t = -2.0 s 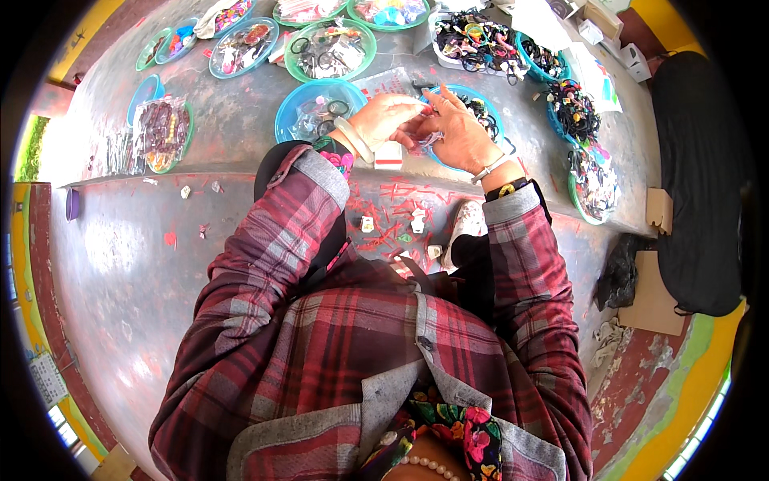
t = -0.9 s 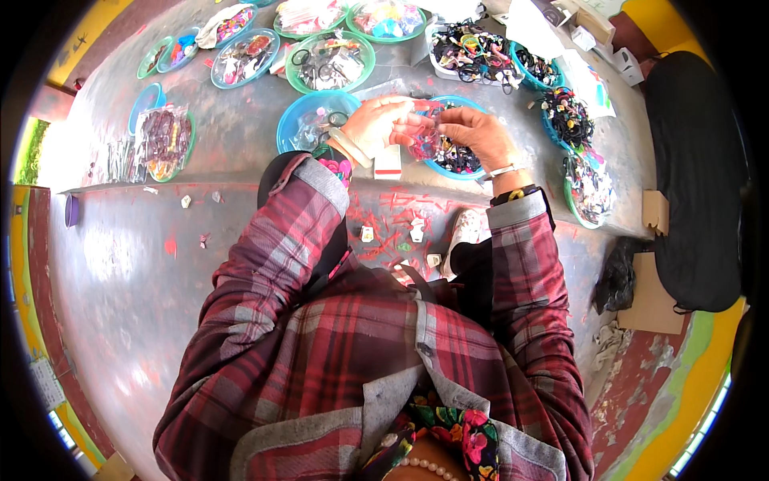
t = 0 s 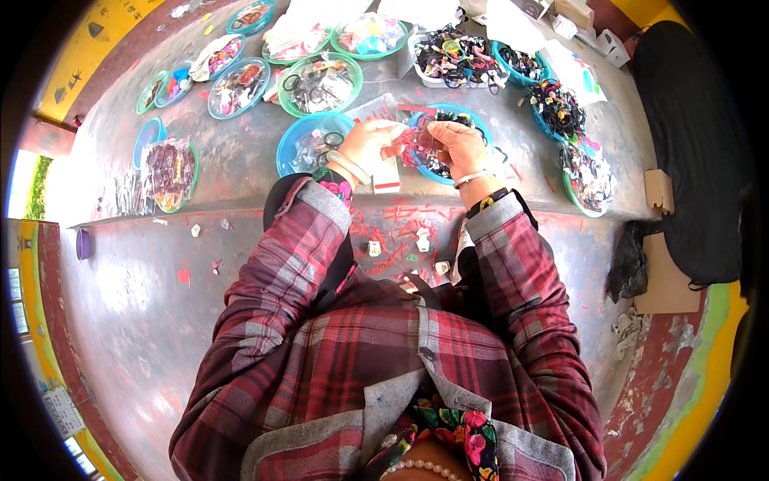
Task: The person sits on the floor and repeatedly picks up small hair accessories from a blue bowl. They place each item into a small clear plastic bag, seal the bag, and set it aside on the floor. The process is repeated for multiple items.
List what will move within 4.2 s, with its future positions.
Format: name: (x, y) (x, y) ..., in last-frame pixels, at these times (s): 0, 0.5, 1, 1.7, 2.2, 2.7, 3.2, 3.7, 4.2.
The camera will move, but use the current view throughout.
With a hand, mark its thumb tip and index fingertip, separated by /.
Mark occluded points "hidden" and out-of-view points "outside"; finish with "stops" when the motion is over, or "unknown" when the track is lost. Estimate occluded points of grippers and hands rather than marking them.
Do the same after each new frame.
left hand: (399, 126)/(406, 128) (397, 126)/(404, 127) (392, 118)/(400, 118) (400, 127)/(411, 125) (409, 141)/(421, 136) (411, 147)/(419, 141) (412, 148)/(419, 141) (411, 136)/(419, 134) (411, 136)/(416, 136)
right hand: (434, 125)/(428, 128) (433, 124)/(428, 129) (430, 125)/(424, 130) (423, 130)/(421, 122) (422, 136)/(421, 133) (424, 140)/(425, 139) (425, 140)/(426, 140) (427, 135)/(421, 128) (426, 133)/(422, 128)

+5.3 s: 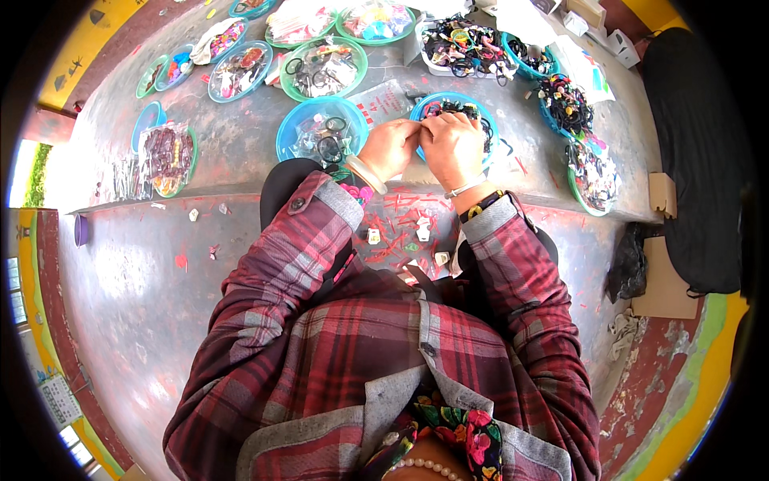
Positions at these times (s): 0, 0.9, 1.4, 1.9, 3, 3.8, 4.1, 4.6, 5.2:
small clear plastic bag with red hair ties: (418, 136) (389, 158) (375, 153) (386, 156) (391, 153) (393, 157) (394, 159) (415, 167) (417, 175)
left hand: (419, 136)/(424, 127) (383, 135)/(393, 134) (361, 128)/(372, 126) (375, 131)/(386, 130) (375, 131)/(387, 130) (376, 130)/(388, 131) (382, 133)/(393, 134) (402, 145)/(412, 145) (404, 150)/(411, 145)
right hand: (430, 128)/(431, 129) (452, 127)/(448, 128) (423, 201)/(418, 197) (411, 205)/(400, 191) (432, 204)/(426, 189) (432, 168)/(423, 163) (429, 159)/(426, 152) (428, 153)/(427, 150) (429, 152)/(425, 145)

